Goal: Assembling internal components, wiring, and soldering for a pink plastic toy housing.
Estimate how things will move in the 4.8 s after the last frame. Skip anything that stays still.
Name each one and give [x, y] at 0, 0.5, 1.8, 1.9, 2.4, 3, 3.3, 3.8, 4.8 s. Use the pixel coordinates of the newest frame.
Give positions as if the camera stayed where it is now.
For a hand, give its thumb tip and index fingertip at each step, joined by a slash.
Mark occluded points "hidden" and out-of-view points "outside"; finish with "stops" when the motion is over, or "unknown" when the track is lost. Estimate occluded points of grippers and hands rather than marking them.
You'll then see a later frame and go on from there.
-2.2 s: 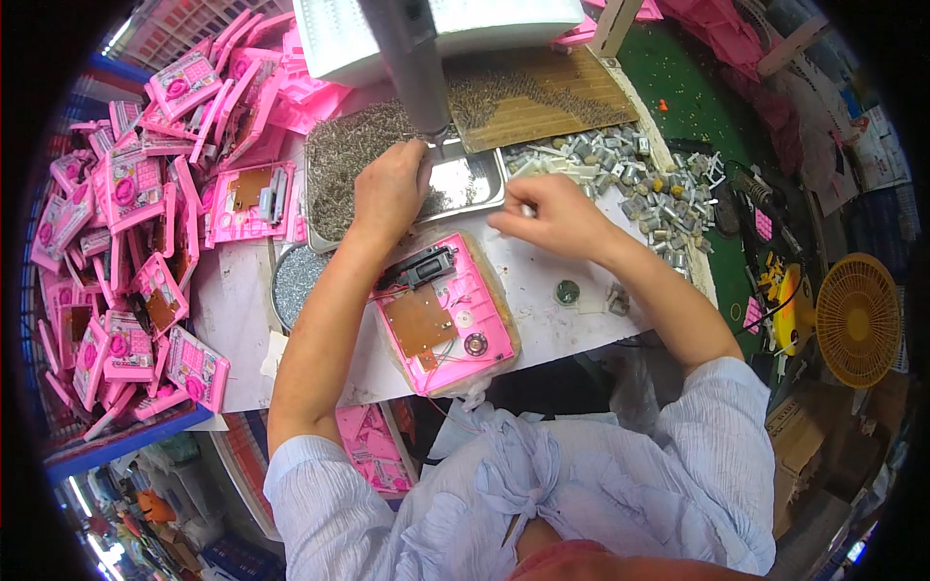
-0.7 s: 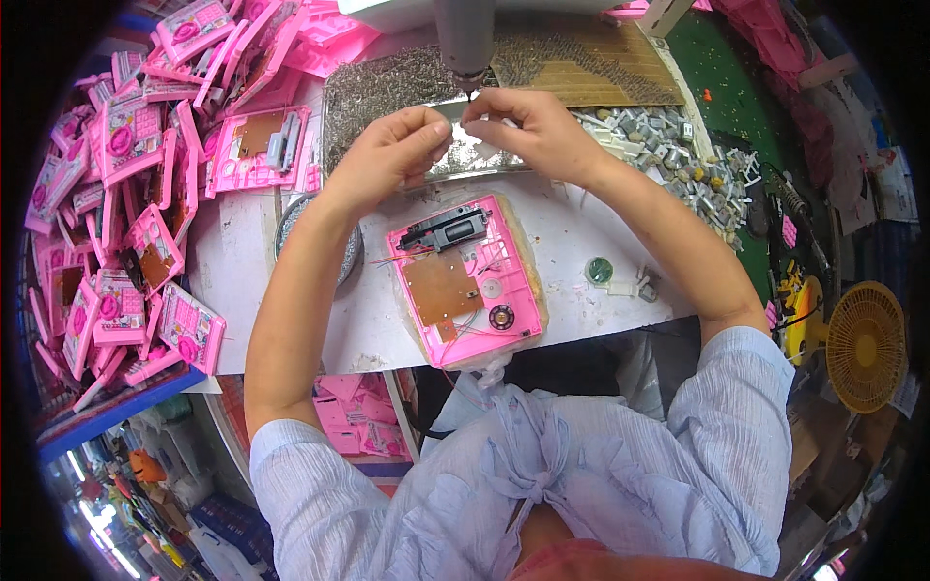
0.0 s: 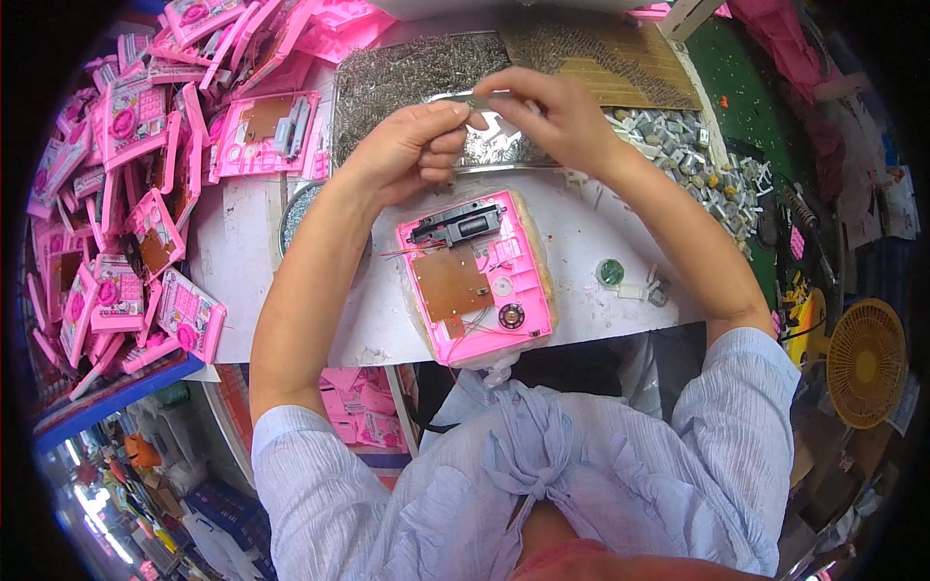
white plastic lever: hidden hidden hidden hidden hidden hidden [526, 141] [506, 174] [483, 147]
left hand: [464, 104]/[477, 129] [471, 119]/[476, 142] [458, 104]/[458, 151] [459, 99]/[459, 145] [459, 113]/[466, 144] [464, 124]/[445, 160] [473, 129]/[472, 148] [454, 114]/[451, 174] [473, 116]/[461, 137]
right hand: [489, 107]/[481, 96] [478, 113]/[499, 117] [480, 124]/[484, 101] [477, 116]/[488, 109] [476, 111]/[473, 113] [490, 120]/[487, 111] [487, 111]/[502, 120] [476, 145]/[486, 140] [473, 155]/[475, 133]

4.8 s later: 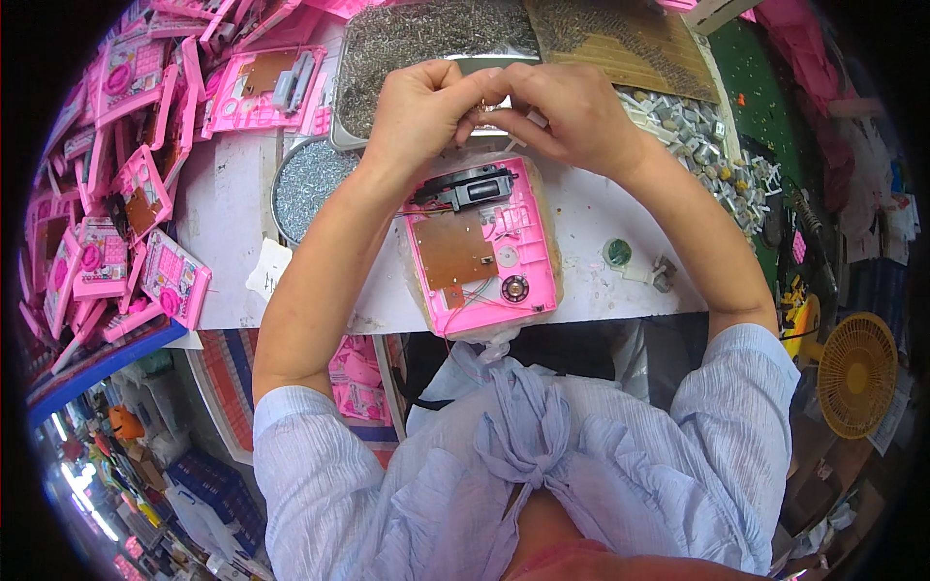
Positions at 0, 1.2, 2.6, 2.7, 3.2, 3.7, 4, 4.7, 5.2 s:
white plastic lever: [501, 109] hidden [616, 273] [617, 274] [549, 251] [519, 254] hidden hidden hidden
small silver motor: hidden hidden hidden hidden hidden hidden hidden [635, 212] [667, 240]
left hand: [493, 76]/[478, 98] [469, 121]/[449, 129] [522, 238]/[506, 220] [521, 238]/[507, 221] [479, 244]/[474, 238] [482, 246]/[476, 242] [473, 244]/[470, 241] [597, 232]/[600, 204] [648, 229]/[646, 225]
right hand: [490, 116]/[494, 93] [501, 98]/[501, 71] [621, 302]/[596, 260] [621, 301]/[597, 258] [572, 260]/[564, 234] [546, 259]/[534, 239] [525, 264]/[520, 247] [644, 227]/[642, 209] [641, 254]/[668, 217]

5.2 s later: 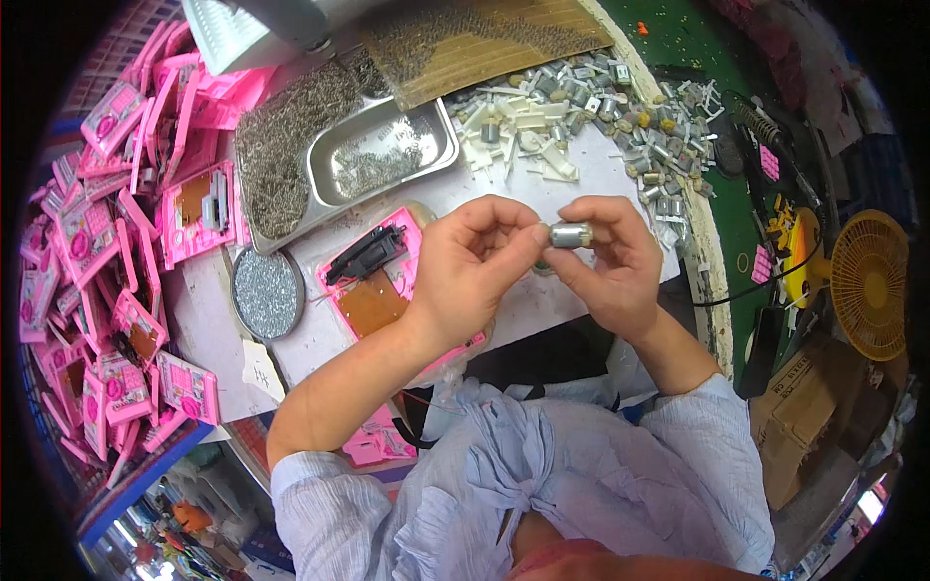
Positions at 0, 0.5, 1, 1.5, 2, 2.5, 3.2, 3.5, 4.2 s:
small silver motor: [570, 235] [637, 211] [647, 209] [588, 227] [550, 243] [474, 325] [465, 343] [445, 353] [472, 269]
left hand: [540, 234]/[540, 229] [482, 38]/[460, 36] [478, 33]/[451, 27] [485, 23]/[466, 20] [433, 328]/[432, 319] [465, 354]/[446, 332] [447, 359]/[434, 355] [443, 359]/[428, 354] [420, 284]/[407, 267]
right hand: [547, 261]/[563, 210] [614, 239]/[631, 188] [623, 236]/[642, 183] [594, 248]/[578, 214] [562, 249]/[538, 224] [484, 348]/[450, 308] [476, 360]/[456, 331] [471, 360]/[444, 348] [494, 276]/[469, 256]

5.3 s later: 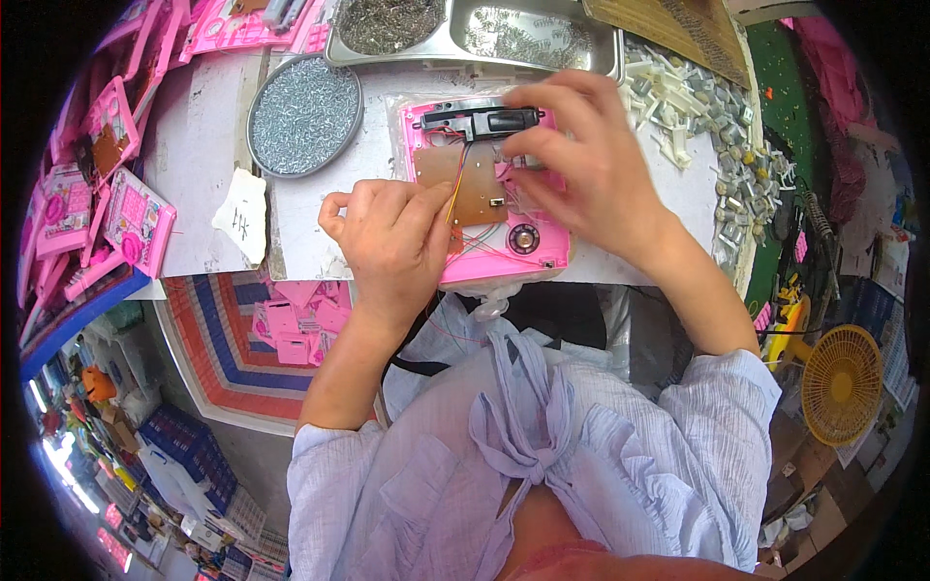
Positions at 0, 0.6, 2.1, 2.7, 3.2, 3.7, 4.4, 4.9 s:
small silver motor: hidden hidden hidden hidden hidden [500, 150] [536, 158] [536, 158]
black plastic mechanism: [480, 121] [467, 111] [447, 123] [464, 117] [468, 122] [474, 117] [489, 113] [489, 113]
thin colored wires: [459, 171] [437, 187] [427, 165] [469, 142] [479, 146] [491, 150] [517, 159] [538, 168]
left hand: [446, 205]/[448, 192] [433, 193]/[431, 188] [422, 179]/[416, 178] [457, 166]/[449, 149] [454, 154]/[447, 151] [490, 162]/[489, 127] [503, 164]/[507, 158] [524, 168]/[520, 164]
right hand: [527, 169]/[518, 150] [471, 176]/[463, 160] [471, 157]/[461, 145] [500, 143]/[498, 131] [507, 150]/[509, 136] [524, 150]/[528, 136] [651, 202]/[654, 182] [835, 255]/[830, 241]

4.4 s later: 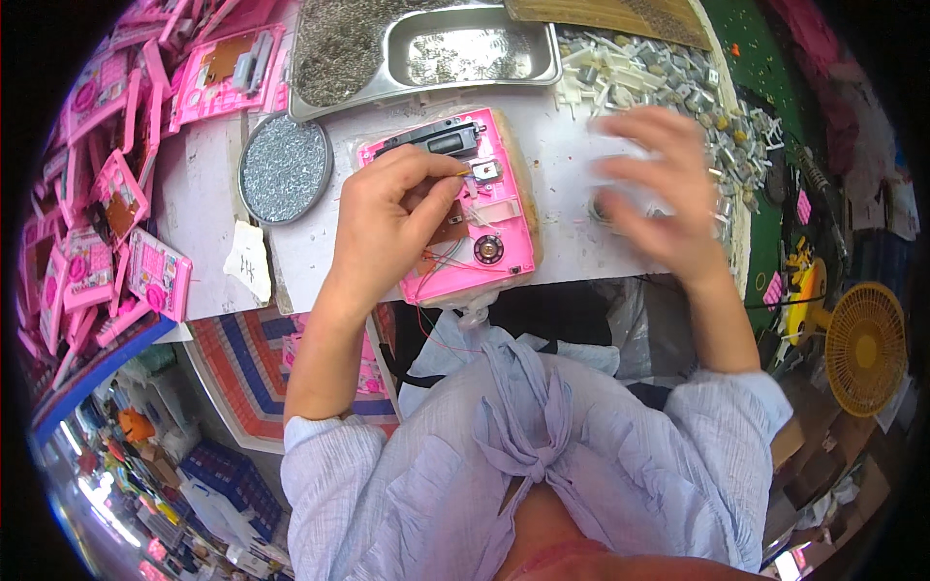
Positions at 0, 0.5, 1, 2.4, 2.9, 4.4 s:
black soldering iron: [824, 208] [832, 218] [671, 235] [634, 213] [631, 202] [618, 217]
thin colored wires: [465, 176] [487, 181] [486, 181] [478, 183] [479, 168] hidden
left hand: [453, 183]/[458, 177] [478, 182]/[470, 180] [482, 187]/[473, 182] [480, 190]/[472, 181] [469, 179]/[475, 165] [481, 175]/[476, 173]
right hand: [610, 190]/[604, 170] [839, 210]/[832, 196] [656, 243]/[667, 219] [599, 230]/[614, 200] [591, 226]/[605, 196] [580, 231]/[598, 207]

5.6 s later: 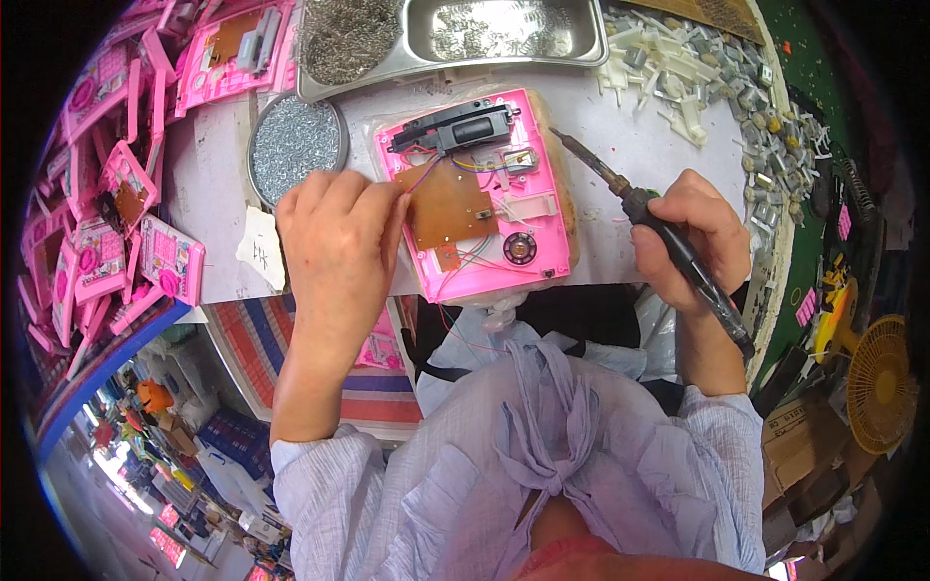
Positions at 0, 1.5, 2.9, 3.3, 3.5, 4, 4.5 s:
black soldering iron: [671, 237] [527, 134] [596, 243] [588, 242] [593, 244] [588, 234] [591, 233]
thin colored wires: [429, 170] [458, 147] [465, 153] stops
left hand: [399, 202]/[387, 193] [455, 159]/[463, 153] [454, 165]/[443, 162] [455, 166]/[444, 163] [455, 166]/[444, 163] [451, 163]/[442, 162] [460, 161]/[444, 163]
right hand: [629, 225]/[656, 200] [473, 143]/[453, 70] [556, 229]/[557, 204] [555, 228]/[548, 208] [561, 229]/[554, 210] [558, 225]/[550, 201] [556, 217]/[547, 195]

